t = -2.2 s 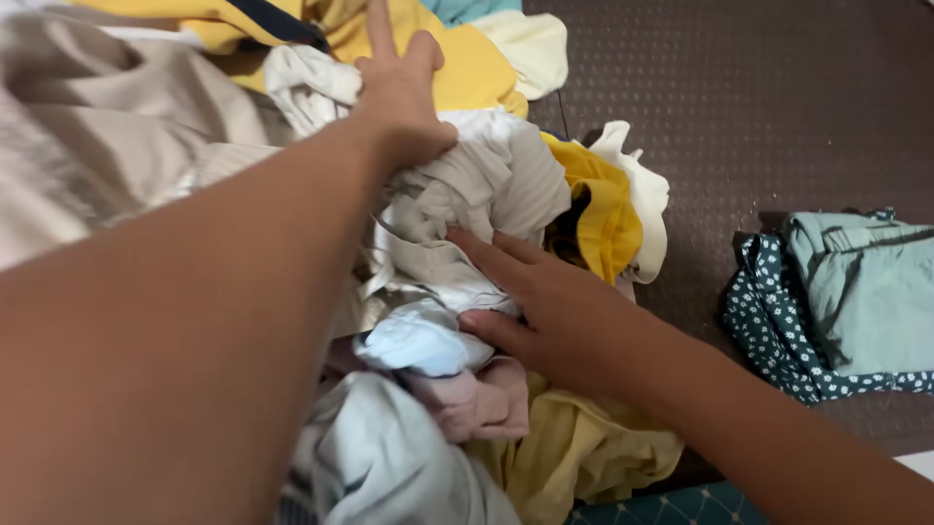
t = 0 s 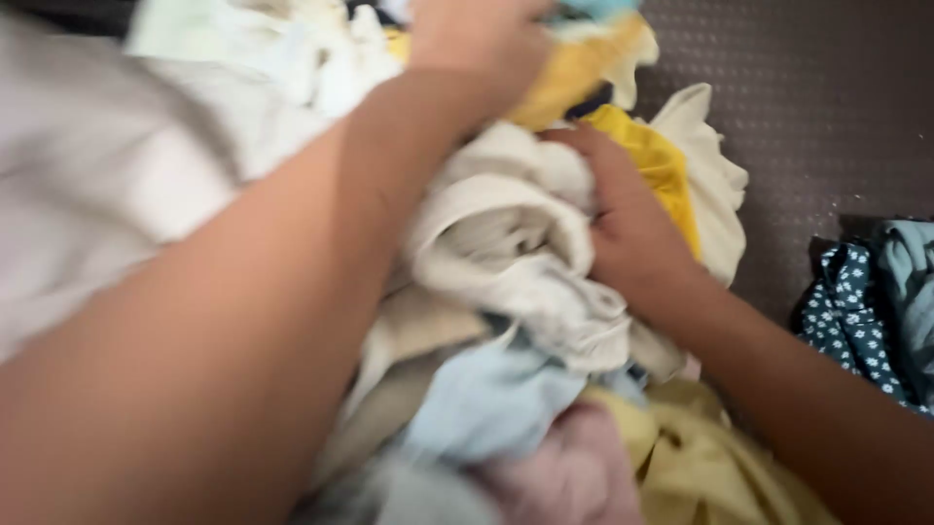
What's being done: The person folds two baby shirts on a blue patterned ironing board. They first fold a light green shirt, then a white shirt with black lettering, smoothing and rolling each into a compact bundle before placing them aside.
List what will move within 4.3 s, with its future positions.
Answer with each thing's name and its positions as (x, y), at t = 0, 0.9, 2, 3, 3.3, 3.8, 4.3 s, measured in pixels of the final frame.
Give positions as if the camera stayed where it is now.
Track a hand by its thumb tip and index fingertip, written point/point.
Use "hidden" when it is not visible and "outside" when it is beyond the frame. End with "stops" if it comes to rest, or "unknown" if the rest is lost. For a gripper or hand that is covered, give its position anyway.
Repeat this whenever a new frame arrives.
light green baby shirt: (591, 9) outside outside outside outside hidden outside
off-white garment: (511, 241) hidden outside stops
pale gray-white patterned garment: (409, 499) (409, 499) outside outside stops
right hand: (525, 222)/(544, 144) outside outside outside outside unknown

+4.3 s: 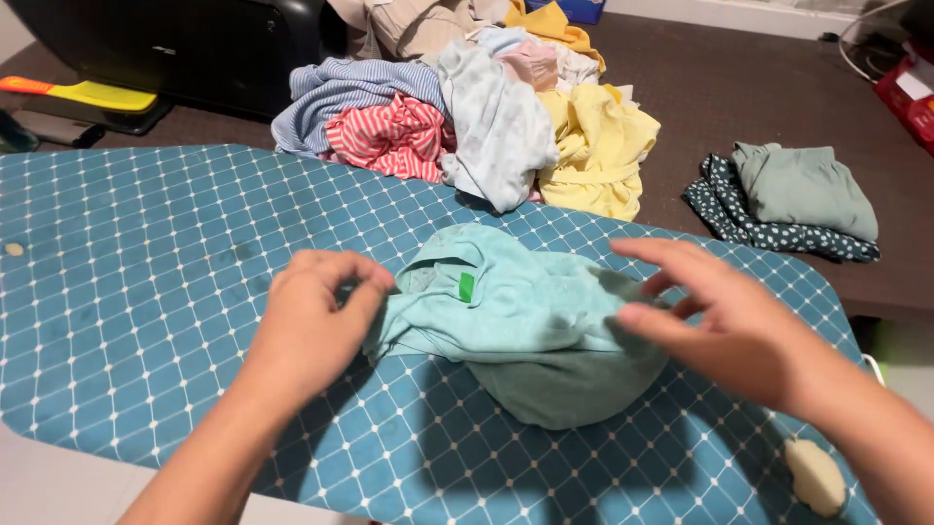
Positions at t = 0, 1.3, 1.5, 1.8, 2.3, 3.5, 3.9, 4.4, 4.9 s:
light green baby shirt: (518, 321) (462, 286) (450, 292) (423, 287) (479, 293) (515, 235) (492, 277) (459, 280) (483, 312)
left hand: (380, 290)/(381, 279) (333, 208)/(361, 227) (308, 236)/(351, 240) (287, 226)/(332, 232) (430, 260)/(398, 218) (471, 250)/(470, 209) (508, 391)/(495, 367) (492, 181)/(520, 190) (460, 218)/(490, 216)
right hand: (622, 321)/(617, 261) (649, 216)/(643, 188) (576, 294)/(580, 297) (558, 317)/(557, 251) (535, 196)/(517, 215) (562, 157)/(540, 175) (611, 158)/(567, 172) (495, 258)/(464, 298) (620, 340)/(574, 309)

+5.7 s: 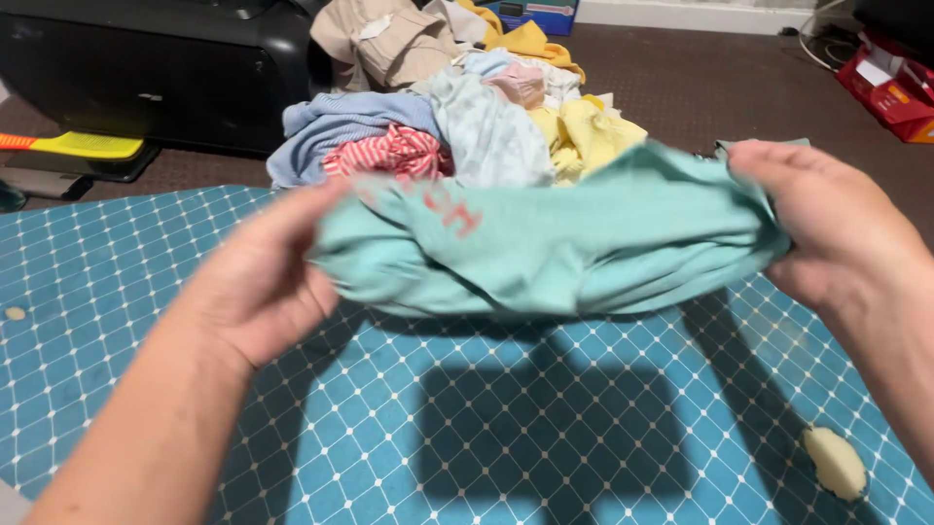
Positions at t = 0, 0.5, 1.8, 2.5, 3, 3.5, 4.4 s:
light green baby shirt: (540, 241) (503, 289) (453, 190) (489, 348) (466, 330) (497, 322) (558, 134)
left hand: (341, 181)/(380, 185) (424, 295)/(390, 257) (113, 114)/(174, 85) (300, 384)/(266, 346) (227, 380)/(226, 384) (232, 296)/(242, 276) outside
right hand: (737, 159)/(732, 153) (505, 347)/(513, 269) (802, 105)/(780, 94) (666, 304)/(670, 322) (551, 263)/(552, 259) (548, 226)/(543, 234) outside

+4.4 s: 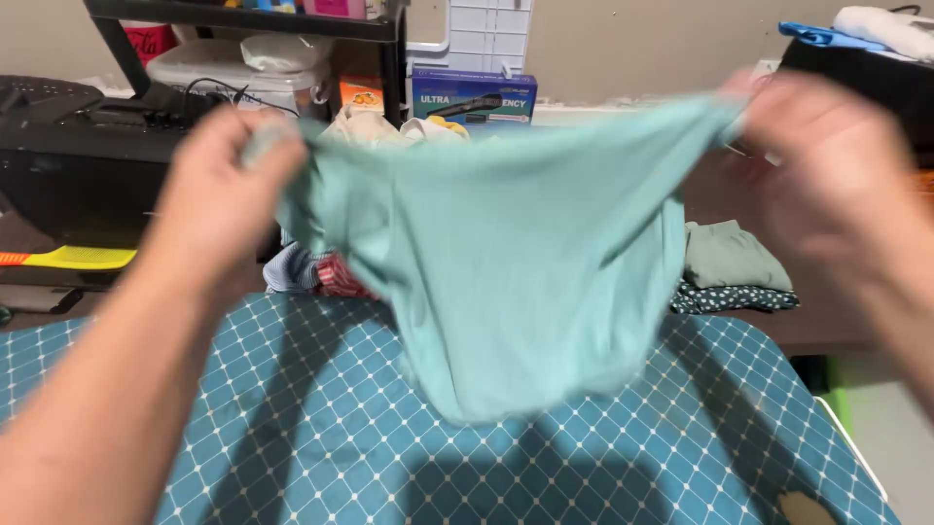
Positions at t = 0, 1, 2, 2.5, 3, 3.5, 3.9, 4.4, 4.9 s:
light green baby shirt: (511, 255) (502, 478) (483, 454) (480, 433) (486, 397) (448, 227) (470, 393) (457, 364) (452, 380)
left hand: (299, 155)/(300, 142) (380, 373)/(360, 392) (317, 337)/(310, 315) (366, 319)/(355, 310) (337, 326)/(351, 298) (254, 232)/(254, 211) outside (271, 327)/(300, 342) (278, 396)/(284, 407)
right hand: (740, 113)/(728, 109) (614, 346)/(617, 362) (649, 298)/(622, 296) (621, 291)/(605, 287) (640, 278)/(636, 262) (742, 193)/(730, 171) (710, 489)/(710, 486) (675, 307)/(659, 319) (639, 345)/(627, 356)

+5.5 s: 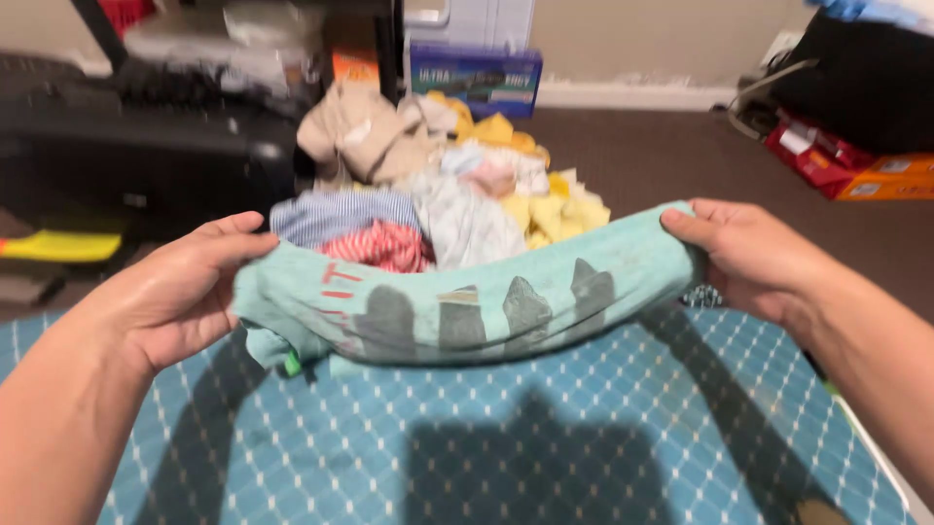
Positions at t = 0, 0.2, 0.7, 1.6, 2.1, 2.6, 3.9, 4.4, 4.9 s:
light green baby shirt: (467, 306) (471, 234) (480, 365) (491, 430) (483, 425) (499, 431) (481, 420) (471, 419) (482, 425)
left hand: (262, 235)/(270, 224) (264, 148)/(267, 136) (265, 358)/(288, 342) (386, 439)/(382, 388) (399, 460)/(388, 385) (359, 332)/(332, 302) (370, 403)/(373, 350) (342, 506)/(355, 482) outside/(413, 447)
right hand: (672, 212)/(653, 223) (715, 131)/(687, 138) (704, 346)/(685, 354) (604, 400)/(597, 364) (597, 427)/(581, 356) (608, 303)/(623, 270) (541, 360)/(533, 348) (578, 369)/(568, 352) (610, 415)/(590, 369)

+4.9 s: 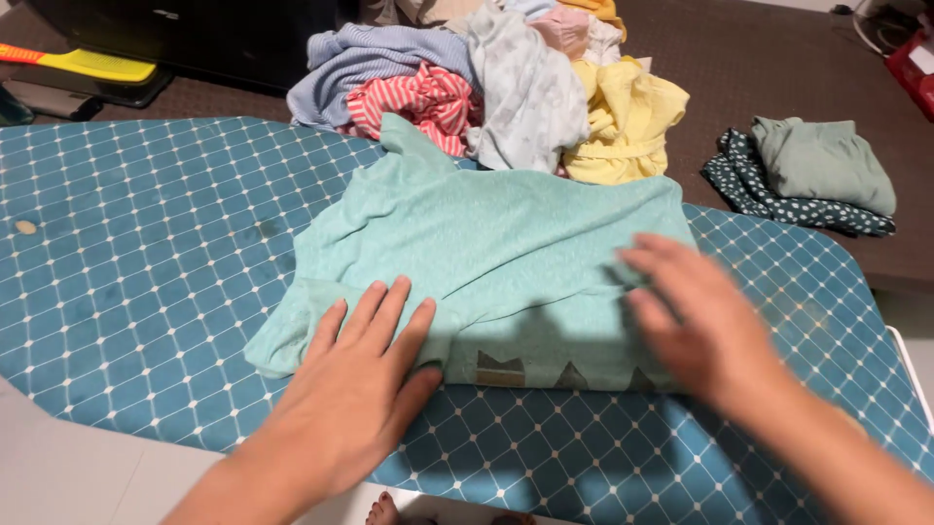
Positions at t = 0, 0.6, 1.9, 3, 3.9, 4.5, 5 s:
light green baby shirt: (489, 284) (489, 284) (498, 280) (494, 296) (481, 277) (481, 265) (509, 314)
left hand: (431, 369)/(427, 295) (435, 305)/(436, 260) (333, 303)/(275, 284) (340, 185)/(312, 179) (348, 100)/(356, 68) (294, 103)/(304, 56) (283, 352)/(300, 298)
right hand: (628, 300)/(618, 255) (590, 331)/(598, 273) (683, 395)/(683, 363) (690, 362)/(686, 356) (656, 160)/(650, 157) (708, 189)/(689, 167) (733, 325)/(720, 320)

